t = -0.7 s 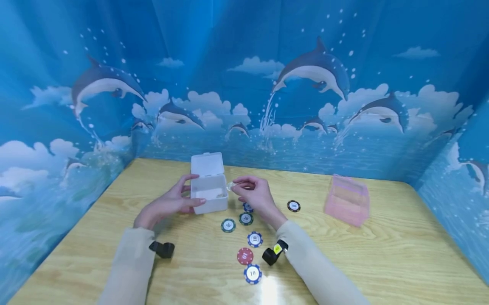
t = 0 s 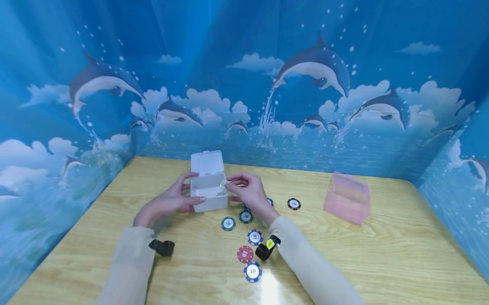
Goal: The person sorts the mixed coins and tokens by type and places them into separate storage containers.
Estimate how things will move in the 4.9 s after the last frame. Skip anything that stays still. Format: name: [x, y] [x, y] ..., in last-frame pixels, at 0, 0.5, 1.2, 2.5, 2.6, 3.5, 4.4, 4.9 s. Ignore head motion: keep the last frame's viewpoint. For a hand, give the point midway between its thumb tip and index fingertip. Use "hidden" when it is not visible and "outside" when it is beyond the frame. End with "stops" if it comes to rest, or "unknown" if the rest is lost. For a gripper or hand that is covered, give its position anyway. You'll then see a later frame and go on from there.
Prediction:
right hand: [226, 183] [223, 182] [226, 180] [251, 187] [253, 188] [271, 196] [284, 213] [285, 222]

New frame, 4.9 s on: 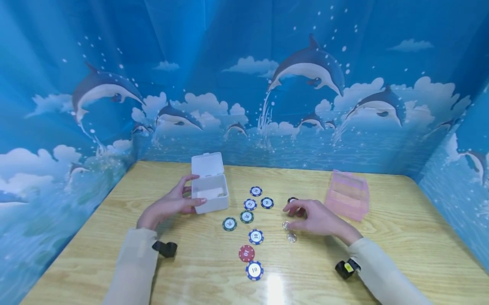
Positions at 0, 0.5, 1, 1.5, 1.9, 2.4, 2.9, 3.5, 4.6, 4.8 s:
silver coin: [287, 225] [287, 223] [286, 220] [286, 218] [287, 218] [288, 219] [287, 218] [286, 215] [276, 193] [272, 191]
right hand: [284, 220] [284, 222] [286, 218] [286, 220] [286, 222] [287, 222] [286, 220] [286, 214] [276, 192] [272, 190]

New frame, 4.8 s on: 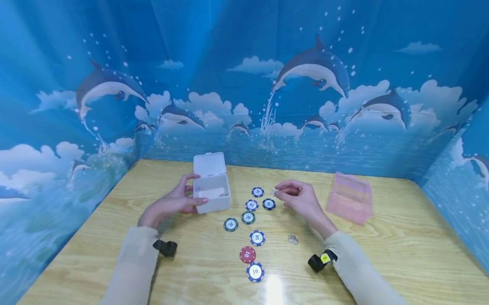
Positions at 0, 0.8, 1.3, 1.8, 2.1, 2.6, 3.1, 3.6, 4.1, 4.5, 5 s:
silver coin: [274, 192] [255, 191] [246, 189] [237, 188] [231, 186] [224, 185] [223, 189] hidden hidden hidden hidden
right hand: [275, 191] [256, 189] [246, 187] [238, 185] [233, 184] [225, 182] [222, 183] [224, 181] [226, 183] [229, 183] [239, 184]

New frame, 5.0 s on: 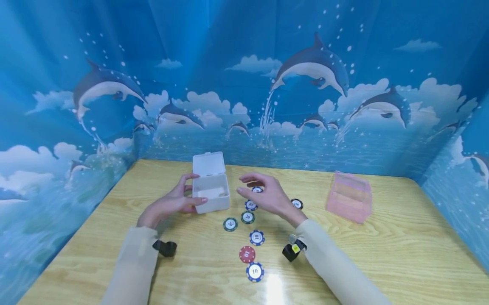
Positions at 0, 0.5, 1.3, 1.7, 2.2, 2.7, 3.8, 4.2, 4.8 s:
right hand: [238, 184] [251, 184] [266, 190] [272, 198] [281, 212] [288, 225] [289, 235] [292, 233] [295, 237]

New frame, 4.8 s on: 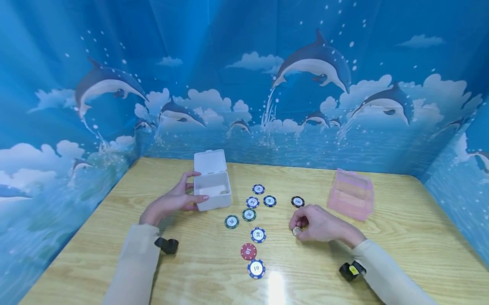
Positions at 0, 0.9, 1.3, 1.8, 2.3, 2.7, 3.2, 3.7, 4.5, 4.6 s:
silver coin: [296, 230] [295, 220] [293, 213] [288, 205] [282, 197] [274, 194] [263, 192] [254, 189] [233, 182] [231, 181]
right hand: [296, 235] [295, 222] [293, 216] [288, 208] [282, 200] [274, 196] [263, 194] [252, 189] [233, 181] [231, 181]

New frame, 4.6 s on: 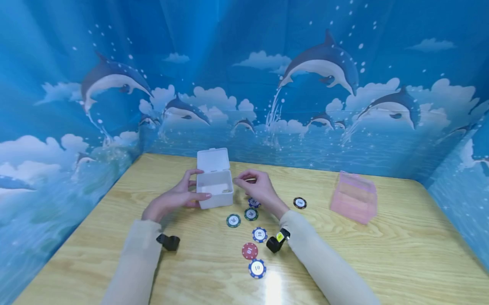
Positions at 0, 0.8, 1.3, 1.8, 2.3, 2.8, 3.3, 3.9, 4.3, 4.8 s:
silver coin: [235, 180] [222, 180] hidden hidden hidden hidden hidden hidden hidden hidden
right hand: [234, 180] [222, 179] [223, 178] [225, 178] [227, 180] [229, 183] [245, 184] [267, 186] [280, 188] [296, 188]

